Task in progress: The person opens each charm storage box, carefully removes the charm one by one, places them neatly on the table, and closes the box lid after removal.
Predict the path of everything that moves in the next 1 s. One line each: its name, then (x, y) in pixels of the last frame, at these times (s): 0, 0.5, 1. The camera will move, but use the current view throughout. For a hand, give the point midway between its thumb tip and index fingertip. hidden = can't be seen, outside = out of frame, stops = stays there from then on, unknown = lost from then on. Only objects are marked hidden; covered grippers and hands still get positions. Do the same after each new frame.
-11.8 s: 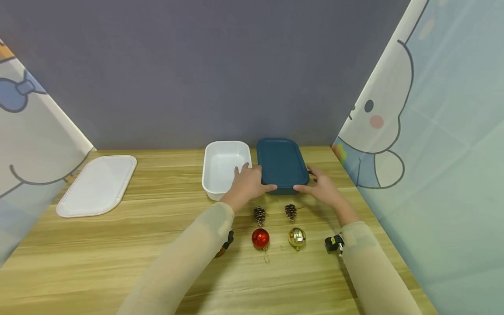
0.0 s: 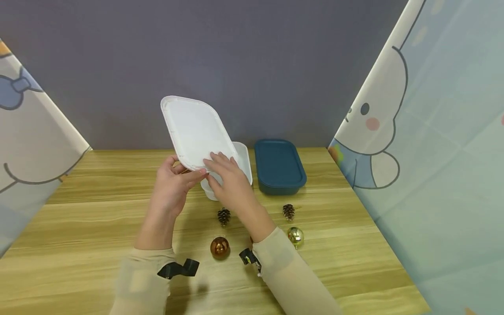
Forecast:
white box lid: (198, 134) (205, 141) (226, 137)
left hand: (192, 162) (213, 160) (224, 169)
right hand: (201, 169) (217, 165) (245, 156)

